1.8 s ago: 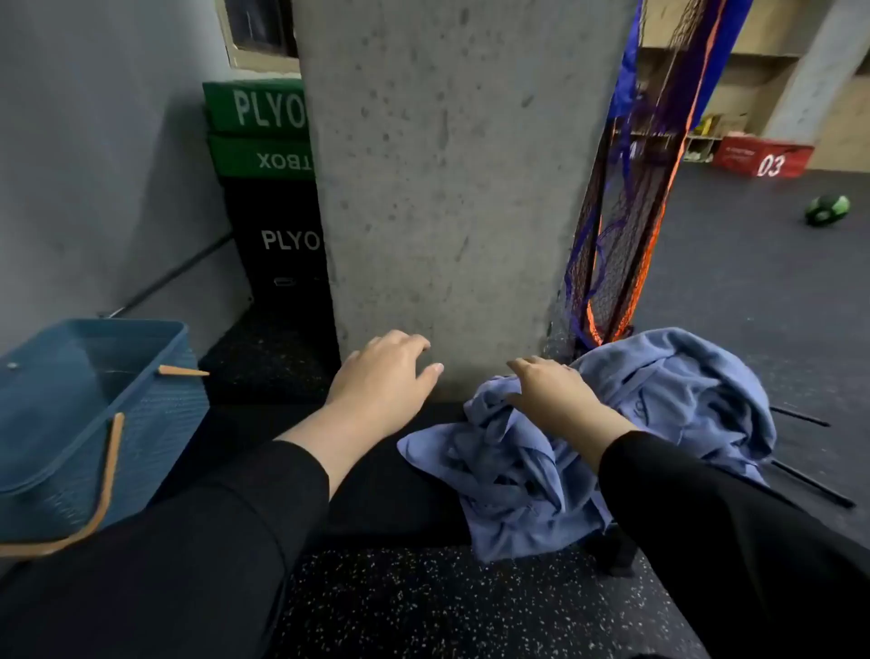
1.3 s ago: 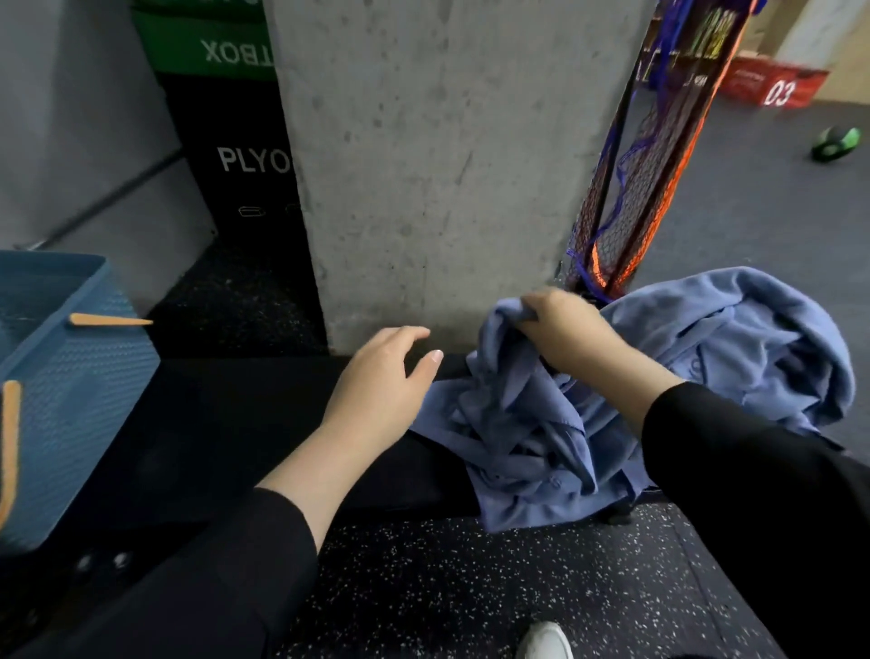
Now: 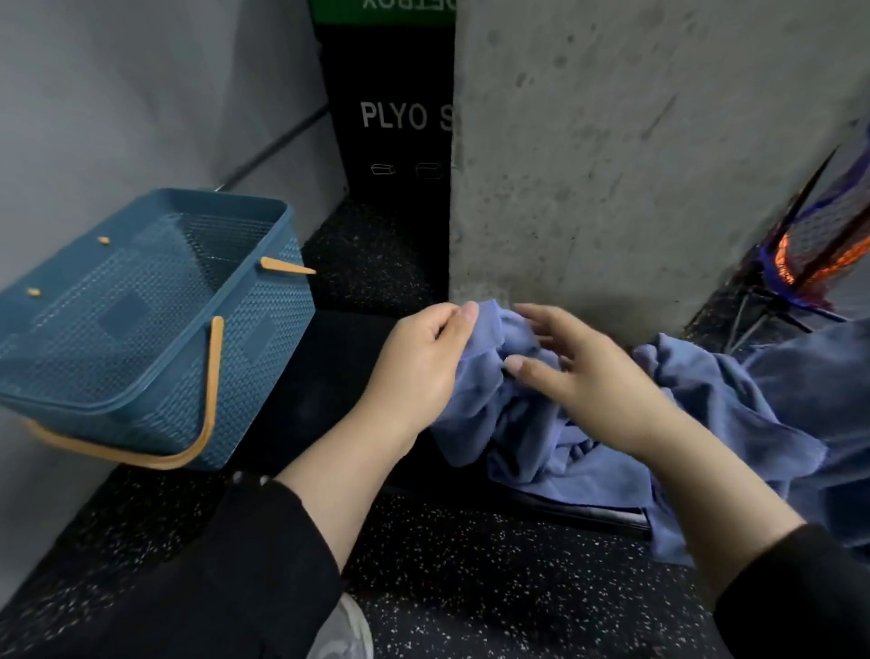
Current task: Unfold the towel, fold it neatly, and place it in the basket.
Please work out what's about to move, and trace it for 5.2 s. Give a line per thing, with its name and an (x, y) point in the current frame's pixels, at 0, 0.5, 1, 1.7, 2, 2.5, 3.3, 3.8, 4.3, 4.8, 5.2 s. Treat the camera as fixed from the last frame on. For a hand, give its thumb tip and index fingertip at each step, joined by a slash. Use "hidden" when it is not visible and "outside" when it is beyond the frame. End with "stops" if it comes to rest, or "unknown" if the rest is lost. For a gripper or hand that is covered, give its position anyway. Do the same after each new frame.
blue microfiber towel: (517, 408) (527, 408) (521, 398) (537, 419) hidden (536, 352) (530, 416) (515, 396) (505, 394) (486, 407) (489, 399)
left hand: (471, 302)/(446, 353) (486, 332)/(479, 355) (449, 375)/(417, 392) (292, 237)/(304, 249) outside (369, 132)/(365, 155) (458, 380)/(449, 402) (464, 388)/(476, 391) (429, 332)/(443, 335) (426, 346)/(442, 335) (427, 335)/(445, 330)
right hand: (508, 361)/(510, 319) (540, 358)/(542, 343) (585, 310)/(577, 353) (774, 232)/(706, 259) unknown

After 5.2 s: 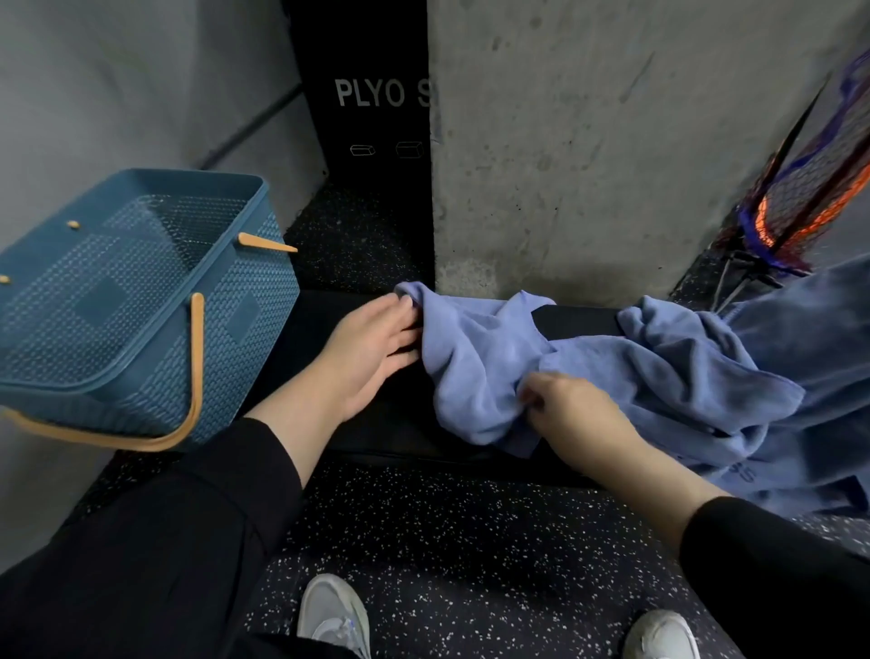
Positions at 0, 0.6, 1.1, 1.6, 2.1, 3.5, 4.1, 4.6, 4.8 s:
blue microfiber towel: (478, 364) (488, 348) (471, 347) (502, 343) (507, 348) (496, 182) (474, 435) (464, 389) (466, 393)
left hand: (413, 304)/(431, 298) (438, 287)/(447, 309) (440, 328)/(470, 303) (525, 350)/(506, 343) (456, 321)/(472, 331) (299, 113)/(322, 69) (347, 392)/(364, 422) (352, 291)/(373, 302) (379, 286)/(383, 305)
right hand: (536, 407)/(530, 405) (569, 318)/(579, 314) (451, 428)/(460, 374) (516, 342)/(525, 361) (537, 312)/(557, 336) (728, 71)/(700, 92) (572, 408)/(606, 452) (565, 300)/(562, 323) (548, 296)/(550, 313)

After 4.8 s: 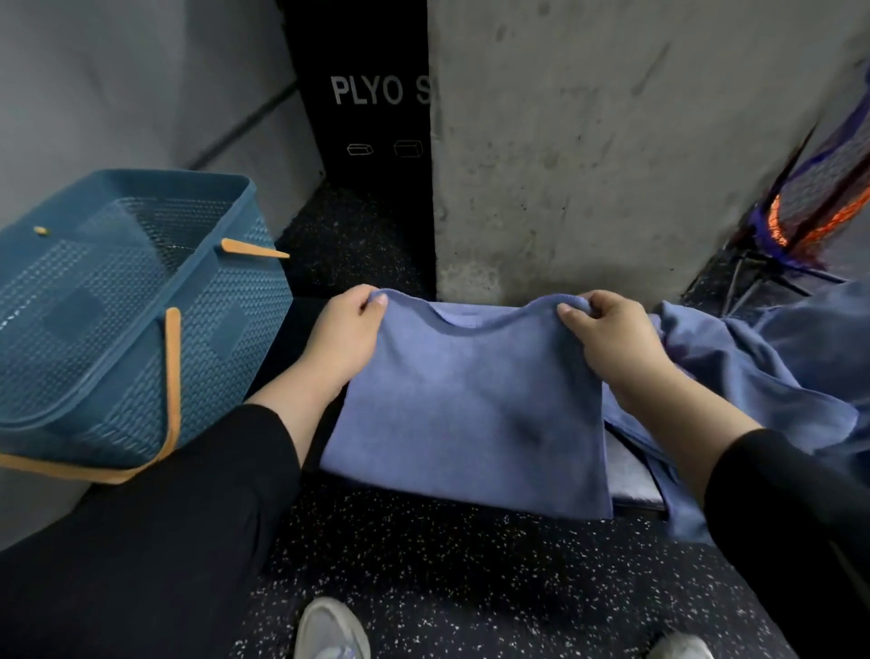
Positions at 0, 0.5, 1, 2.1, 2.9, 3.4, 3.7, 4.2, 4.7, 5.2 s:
blue microfiber towel: (473, 410) (458, 428) (444, 430) (440, 437) (440, 418) (445, 419) (442, 407) (445, 393) (501, 428) hidden
left hand: (378, 294)/(382, 315) (375, 351)/(362, 373) (337, 319)/(340, 345) (336, 345)/(326, 372) (338, 325)/(333, 335) (356, 320)/(358, 325) (352, 297)/(356, 294) (336, 261)/(340, 267) (257, 189)/(279, 170) (110, 26)/(173, 97)
right hand: (562, 305)/(565, 322) (505, 375)/(536, 392) (533, 321)/(555, 356) (515, 342)/(541, 374) (515, 319)/(532, 336) (514, 331)/(522, 328) (517, 304)/(529, 311) (549, 271)/(564, 287) (712, 236)/(706, 236) outside

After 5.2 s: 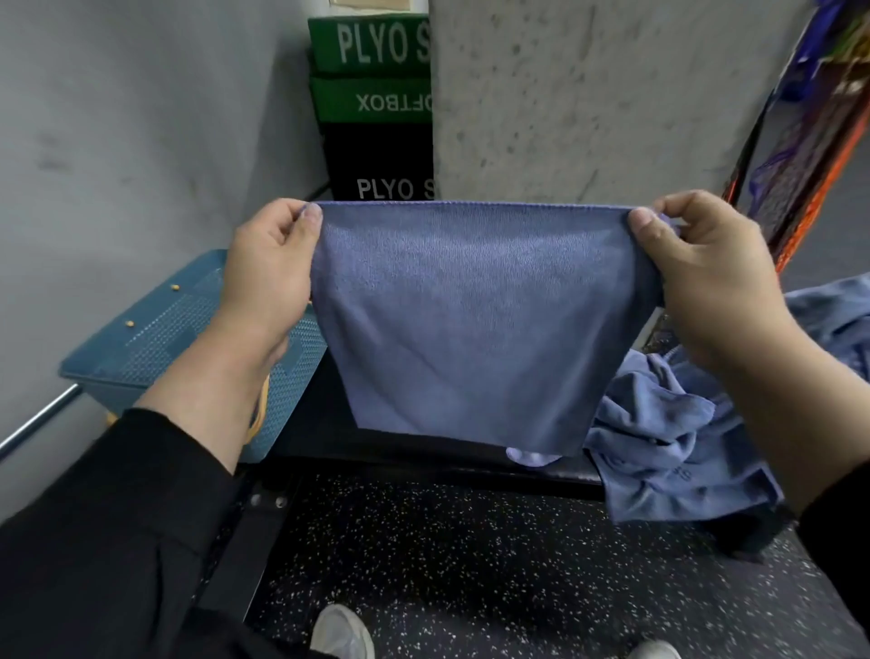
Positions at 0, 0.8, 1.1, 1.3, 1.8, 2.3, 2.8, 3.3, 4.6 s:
blue microfiber towel: (478, 326) (438, 402) (438, 402) (438, 402) (438, 402) (435, 395) (430, 422) (437, 411) (427, 398)
left hand: (312, 204)/(331, 228) (403, 331)/(403, 321) (415, 423)/(423, 399) (414, 411)/(424, 387) (400, 460)/(392, 438) (350, 435)/(361, 431) (336, 413)/(338, 424) (349, 377)/(349, 388) (392, 405)/(394, 411)
right hand: (637, 207)/(637, 222) (490, 334)/(501, 329) (487, 444)/(492, 444) (507, 430)/(505, 418) (512, 483)/(511, 454) (522, 435)/(517, 434) (521, 400)/(520, 414) (507, 356)/(503, 364) (452, 401)/(455, 393)

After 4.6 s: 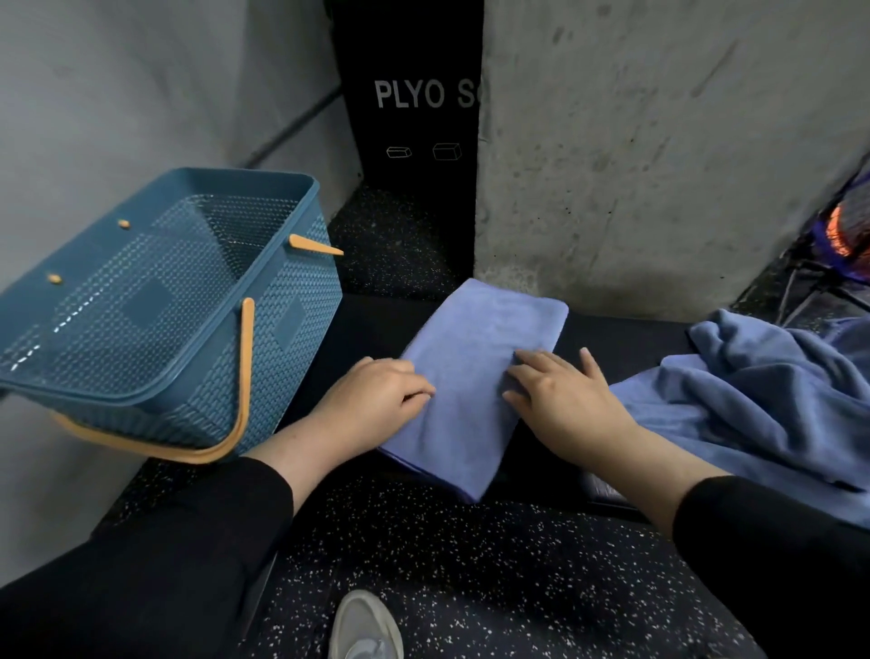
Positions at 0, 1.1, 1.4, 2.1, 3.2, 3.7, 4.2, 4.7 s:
blue microfiber towel: (473, 383) (480, 365) (492, 408) (492, 407) (498, 398) (496, 396) (497, 408) (495, 395)
left hand: (426, 392)/(428, 396) (404, 437)/(414, 413) (432, 410)/(432, 411) (437, 350)/(430, 325) (459, 442)/(456, 404) (452, 374)/(440, 379) (458, 382)/(451, 363) (453, 349)/(454, 348)
right hand: (508, 389)/(509, 375) (524, 418)/(524, 422) (557, 397)/(565, 418) (550, 345)/(564, 324) (546, 420)/(542, 414) (538, 385)/(546, 368) (521, 400)/(523, 368) (522, 401)/(510, 372)

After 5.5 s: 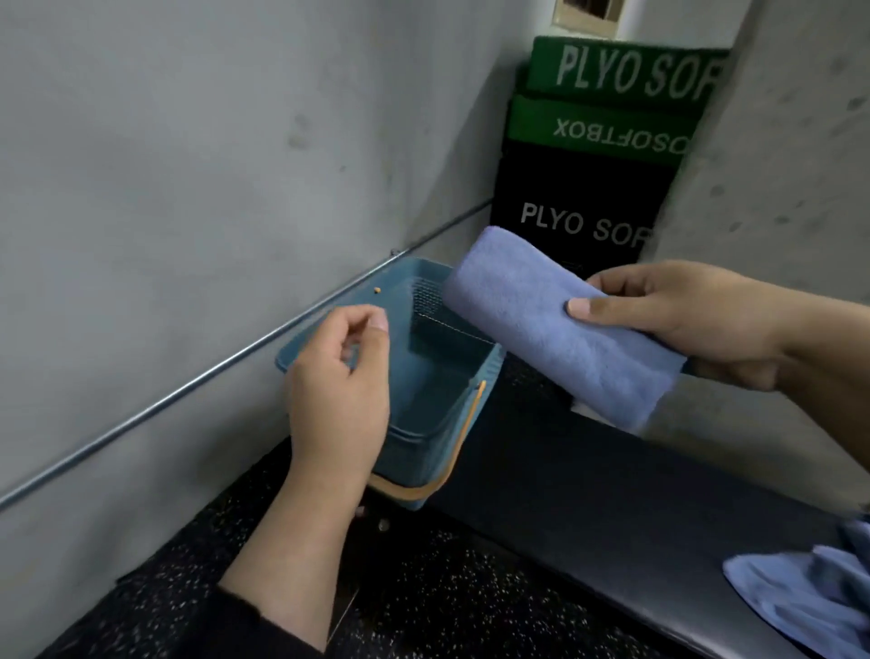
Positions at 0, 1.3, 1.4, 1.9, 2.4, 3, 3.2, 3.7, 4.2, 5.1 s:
blue microfiber towel: (560, 326) (383, 418) (383, 418) (383, 418) hidden hidden hidden hidden hidden hidden
blue microfiber towel: (809, 598) (809, 598) (809, 598) (809, 598) (809, 598) outside outside outside outside outside
left hand: (375, 315)/(388, 317) (324, 362)/(326, 328) (337, 354)/(338, 321) (657, 408)/(650, 384) (777, 583)/(759, 555) outside/(866, 559) outside (856, 372)/outside outside/(830, 491) (686, 505)/(678, 526)
right hand: (565, 311)/(566, 331) (363, 390)/(369, 384) (362, 353)/(369, 353) (767, 420)/(758, 423) (844, 652)/(837, 600) outside outside outside outside outside

